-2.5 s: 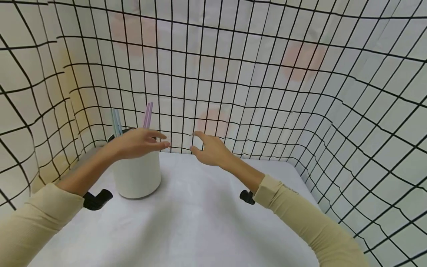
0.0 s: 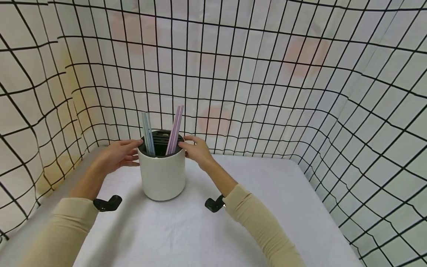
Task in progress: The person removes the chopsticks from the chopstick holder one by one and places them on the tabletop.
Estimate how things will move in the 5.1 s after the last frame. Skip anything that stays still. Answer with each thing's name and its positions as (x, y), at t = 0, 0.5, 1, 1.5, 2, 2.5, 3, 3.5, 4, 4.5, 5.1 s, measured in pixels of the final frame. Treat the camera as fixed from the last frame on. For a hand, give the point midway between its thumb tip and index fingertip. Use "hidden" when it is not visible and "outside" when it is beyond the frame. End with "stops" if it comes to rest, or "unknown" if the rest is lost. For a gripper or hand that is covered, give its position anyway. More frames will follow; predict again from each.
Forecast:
white cylindrical chopstick holder: (162, 167) (195, 172) (206, 174) stops
purple chopstick: hidden hidden hidden hidden hidden (225, 140) (230, 133) (261, 108) (276, 137) (290, 171) (296, 195)
left hand: (146, 142) (180, 147) (192, 148) stops
right hand: (184, 140) (217, 147) (229, 149) (229, 149) (233, 140) (228, 143) (233, 133) (263, 102) (279, 127) (292, 161) (295, 187)

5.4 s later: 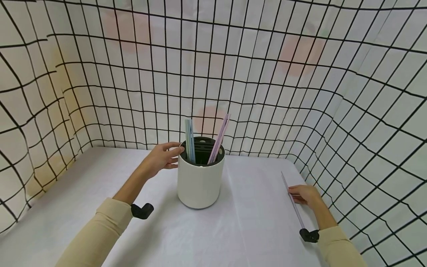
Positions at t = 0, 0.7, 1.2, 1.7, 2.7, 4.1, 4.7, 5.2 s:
pink chopstick: (218, 139) (218, 139) (218, 139) (218, 139) (223, 134) (276, 141) (288, 177) (290, 201)
right hand: (291, 190) (284, 176) (251, 145) (225, 142) (226, 136) (280, 130) (287, 163) (287, 184)

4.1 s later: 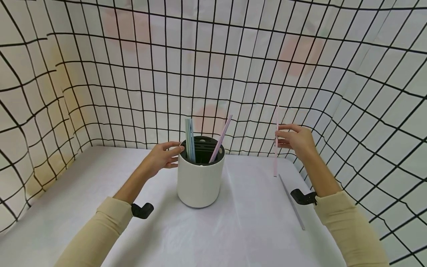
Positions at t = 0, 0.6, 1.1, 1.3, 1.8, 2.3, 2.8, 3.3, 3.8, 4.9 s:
pink chopstick: (276, 141) (287, 176) (290, 200) (288, 201) stops
right hand: (280, 129) (286, 163) (286, 184) (286, 187) (285, 191) (285, 192) (287, 182) (271, 150) (237, 142) (222, 143)

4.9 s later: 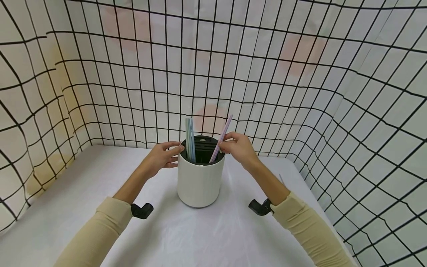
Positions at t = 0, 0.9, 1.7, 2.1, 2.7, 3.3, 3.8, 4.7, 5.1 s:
purple chopstick: (221, 139) (226, 132) (245, 118) (262, 118) (282, 140) (289, 160) (293, 178) (290, 195) (285, 197)
right hand: (223, 143) (227, 134) (251, 110) (265, 110) (283, 126) (289, 147) (291, 165) (289, 184) (283, 187)

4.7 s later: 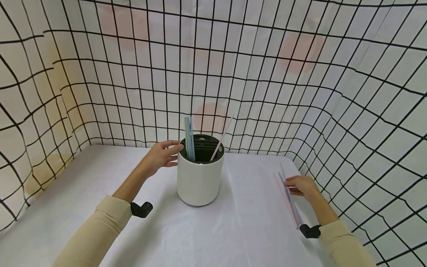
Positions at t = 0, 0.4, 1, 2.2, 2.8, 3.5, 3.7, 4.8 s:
purple chopstick: (289, 194) (284, 195) (282, 198) (282, 202) stops
pink chopstick: (222, 138) (222, 138) (222, 138) (222, 138) (222, 138) (222, 138) (222, 139) (245, 121)
right hand: (288, 182) (282, 185) (281, 187) (275, 171) (247, 143) (225, 139) (223, 141) (251, 113)

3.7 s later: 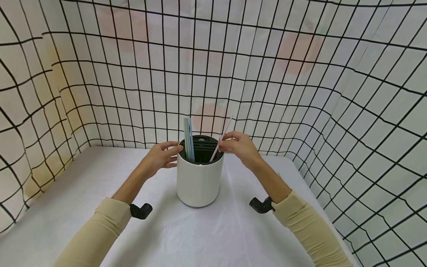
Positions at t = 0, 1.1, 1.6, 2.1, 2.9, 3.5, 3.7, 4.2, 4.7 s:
pink chopstick: (221, 139) (244, 121) (264, 133) (276, 148) (279, 191) (278, 202) (278, 203) (277, 203) (272, 193)
right hand: (223, 142) (250, 114) (270, 116) (279, 135) (276, 171) (276, 186) (275, 188) (274, 188) (277, 181)

